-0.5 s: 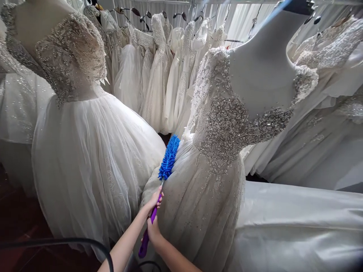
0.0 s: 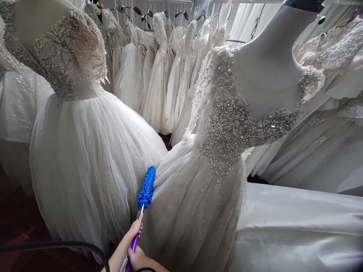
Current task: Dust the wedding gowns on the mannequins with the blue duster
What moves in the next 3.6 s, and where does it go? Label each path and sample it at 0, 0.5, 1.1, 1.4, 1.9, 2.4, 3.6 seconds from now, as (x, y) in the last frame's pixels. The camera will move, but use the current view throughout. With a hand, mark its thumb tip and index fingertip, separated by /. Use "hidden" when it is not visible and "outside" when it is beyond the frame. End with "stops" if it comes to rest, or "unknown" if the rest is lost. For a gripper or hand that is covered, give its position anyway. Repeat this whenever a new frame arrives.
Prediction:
blue duster with purple handle: (142, 206) (141, 183) (167, 197) (146, 210) (162, 166) (211, 212) (211, 219)
left hand: (144, 207)/(142, 222) (143, 194)/(144, 206) (169, 206)/(169, 220) (151, 218)/(149, 230) (192, 210)/(187, 219) (244, 244)/(242, 256) (251, 253)/(246, 255)

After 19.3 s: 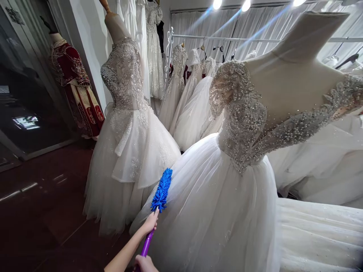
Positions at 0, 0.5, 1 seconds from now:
blue duster with purple handle: (158, 209) (158, 241) (145, 215)
left hand: (159, 207)/(157, 219) (160, 242)/(158, 256) (146, 223)/(149, 228)

